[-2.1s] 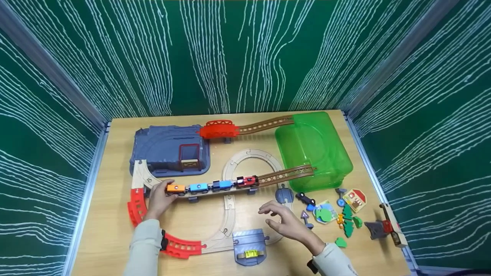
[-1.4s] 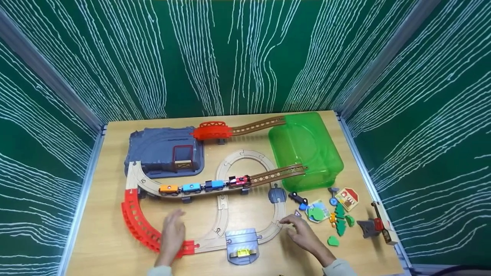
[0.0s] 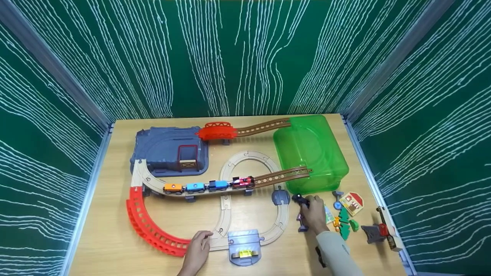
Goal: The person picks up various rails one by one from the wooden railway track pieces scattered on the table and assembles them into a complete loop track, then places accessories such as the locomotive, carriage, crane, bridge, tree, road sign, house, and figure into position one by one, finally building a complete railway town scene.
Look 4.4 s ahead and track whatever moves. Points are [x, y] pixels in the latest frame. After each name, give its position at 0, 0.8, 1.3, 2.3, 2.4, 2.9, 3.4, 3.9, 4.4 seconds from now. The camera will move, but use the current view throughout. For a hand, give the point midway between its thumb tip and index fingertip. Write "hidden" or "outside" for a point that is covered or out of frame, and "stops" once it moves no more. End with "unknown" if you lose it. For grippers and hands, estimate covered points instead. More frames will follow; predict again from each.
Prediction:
blue and black toy truck: [302, 200] [278, 213] [254, 232] [203, 217] stops
left hand: [221, 235] [254, 223] [264, 232] [213, 216] [212, 217] [212, 219] stops
right hand: [313, 200] [290, 216] [267, 232] [287, 211] [292, 212] [313, 222] [337, 219] [332, 214] [329, 215]

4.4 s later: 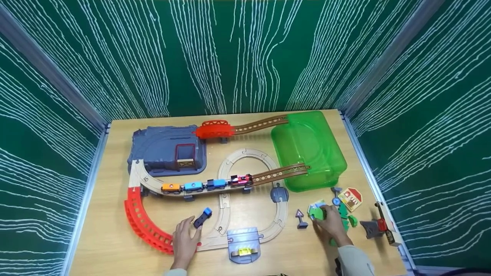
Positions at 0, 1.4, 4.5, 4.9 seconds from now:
light green round toy tree: [317, 213] [261, 206] [264, 142] [265, 143]
left hand: [208, 220] [268, 205] [194, 227] [198, 219]
right hand: [328, 212] [269, 203] [274, 141] [279, 137]

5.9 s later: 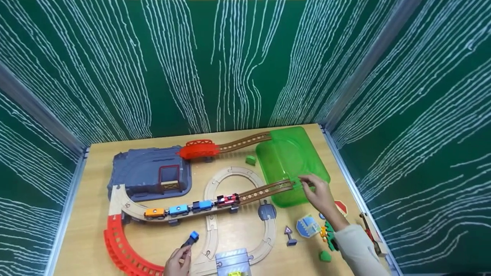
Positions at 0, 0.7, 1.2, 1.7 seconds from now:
left hand: [200, 248] [205, 252] [204, 254] [200, 259]
right hand: [310, 178] [341, 229] [320, 221] unknown

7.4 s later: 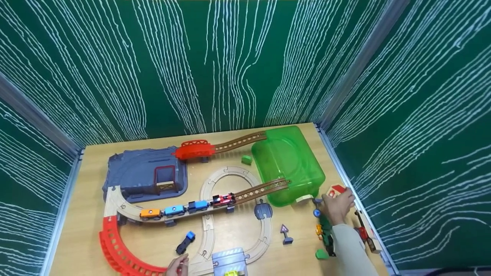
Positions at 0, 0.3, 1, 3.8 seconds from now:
red-roofed wooden house: [337, 193] [340, 187] [282, 203] outside
left hand: [196, 256] [200, 255] [221, 244] unknown
right hand: [346, 190] [349, 185] [287, 204] [308, 221]

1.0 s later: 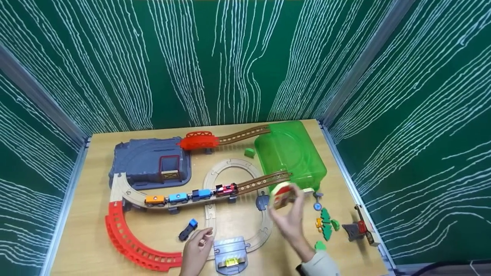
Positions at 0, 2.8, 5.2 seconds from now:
red-roofed wooden house: [283, 195] outside outside
right hand: [289, 193] [308, 211] [330, 225]

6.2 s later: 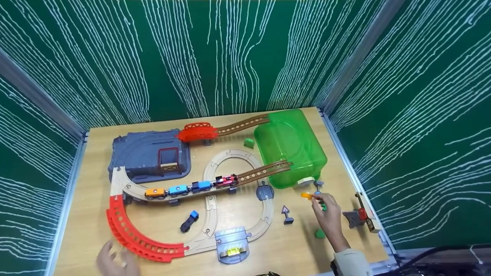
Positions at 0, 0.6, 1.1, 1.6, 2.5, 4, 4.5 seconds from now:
small orange toy figure: [308, 196] [262, 209] [239, 220] [186, 258] [177, 268] stops
left hand: [127, 240] [241, 210] [253, 219] [201, 254] [191, 264] unknown
right hand: [322, 196] [279, 206] [255, 218] [279, 209] [328, 212] [299, 213] [298, 217]

